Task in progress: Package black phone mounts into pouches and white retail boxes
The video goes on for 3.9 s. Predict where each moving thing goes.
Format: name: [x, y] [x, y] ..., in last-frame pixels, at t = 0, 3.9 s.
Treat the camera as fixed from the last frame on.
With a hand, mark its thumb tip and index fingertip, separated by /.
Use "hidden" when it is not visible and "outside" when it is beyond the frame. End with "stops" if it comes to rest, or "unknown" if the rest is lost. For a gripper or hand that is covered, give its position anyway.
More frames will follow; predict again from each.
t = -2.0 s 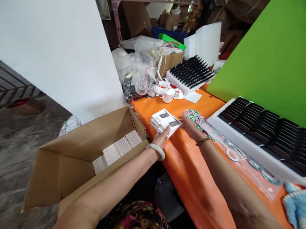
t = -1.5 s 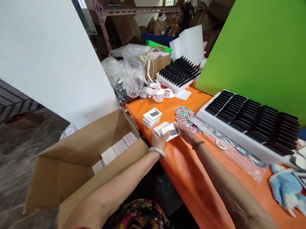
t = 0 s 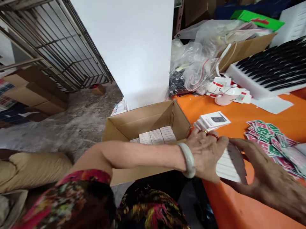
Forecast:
stack of white retail boxes: [213, 122] [219, 125]
right hand: [220, 171]/[223, 143] [227, 119]/[219, 117]

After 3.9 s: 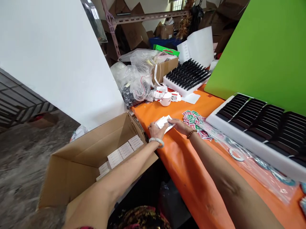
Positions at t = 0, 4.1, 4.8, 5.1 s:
stack of white retail boxes: [164, 124] [99, 183] [99, 179] [99, 179]
right hand: [167, 118]/[163, 118] [104, 180]/[100, 172] [110, 173]/[103, 168] unknown

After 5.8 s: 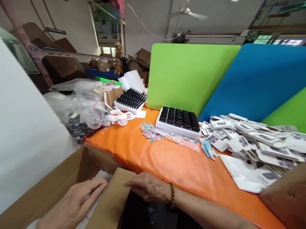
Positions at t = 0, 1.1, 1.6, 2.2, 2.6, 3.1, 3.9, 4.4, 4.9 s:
black phone mount: hidden hidden hidden hidden hidden [214, 160] [216, 184] stops
black phone mount: hidden hidden hidden hidden hidden hidden [197, 122] [210, 119] [210, 158]
left hand: [104, 188]/[106, 189] [178, 165]/[174, 157] [180, 167]/[176, 158] [164, 130]/[161, 123] unknown
right hand: [130, 189]/[123, 186] [210, 182]/[203, 178] [208, 180]/[200, 177] [203, 128]/[202, 127] [195, 124]/[195, 125] [211, 149]/[210, 152] [201, 126]/[200, 126] [211, 120]/[209, 121] [202, 135]/[204, 138]

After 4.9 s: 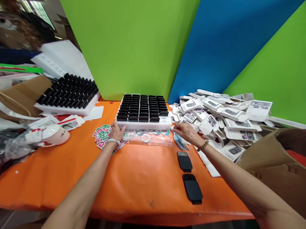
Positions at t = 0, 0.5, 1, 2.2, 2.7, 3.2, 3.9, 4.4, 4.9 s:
black phone mount: [154, 119] [160, 115] [177, 192] stops
black phone mount: hidden hidden hidden [142, 119] [148, 123] [158, 195] stops
black phone mount: hidden hidden hidden hidden hidden hidden [150, 156] [156, 166] [156, 166]
right hand: [172, 130]/[174, 132] [162, 115]/[163, 116] [171, 163]/[172, 164] [155, 129]/[156, 132] [148, 120]/[149, 120] [147, 149]/[148, 150] [149, 147]/[150, 148] [150, 128]/[151, 130] [146, 115]/[145, 115]

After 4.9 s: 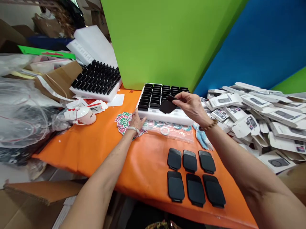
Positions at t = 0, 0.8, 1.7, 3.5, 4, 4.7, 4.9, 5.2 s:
black phone mount: [168, 106] [158, 176] stops
black phone mount: hidden [142, 108] [157, 150] [160, 150] stops
black phone mount: hidden hidden hidden [145, 130] [142, 171] stops
black phone mount: hidden hidden hidden hidden hidden [144, 117] [146, 143] [144, 150]
right hand: [171, 105]/[170, 106] [151, 107]/[150, 107] [158, 145]/[159, 145] [149, 126]/[150, 122] [147, 132]/[148, 132] [149, 109]/[148, 110] [149, 136]/[148, 138] [153, 141]/[151, 138]

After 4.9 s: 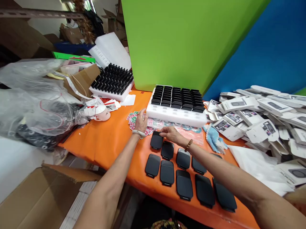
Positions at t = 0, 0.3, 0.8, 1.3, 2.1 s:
black phone mount: [224, 195] [224, 195] [224, 195] [224, 195] [238, 200]
black phone mount: [217, 159] [217, 159] [217, 159] [217, 159] [227, 166]
black phone mount: [184, 184] [184, 184] [185, 186] [198, 189] [205, 186]
black phone mount: [183, 158] [183, 158] [186, 155] [193, 156] [199, 160]
black phone mount: [153, 165] [153, 165] [157, 170] [171, 174] [176, 176]
black phone mount: [157, 140] [155, 146] [161, 146] [170, 148] [177, 151]
left hand: [148, 115]/[148, 110] [150, 136]/[153, 133] [166, 156]/[163, 142] [179, 160]/[173, 147] [186, 162]/[178, 148]
right hand: [160, 134]/[159, 136] [164, 138]/[162, 136] [176, 179]/[176, 157] [189, 178]/[187, 159] [228, 174]/[224, 161]

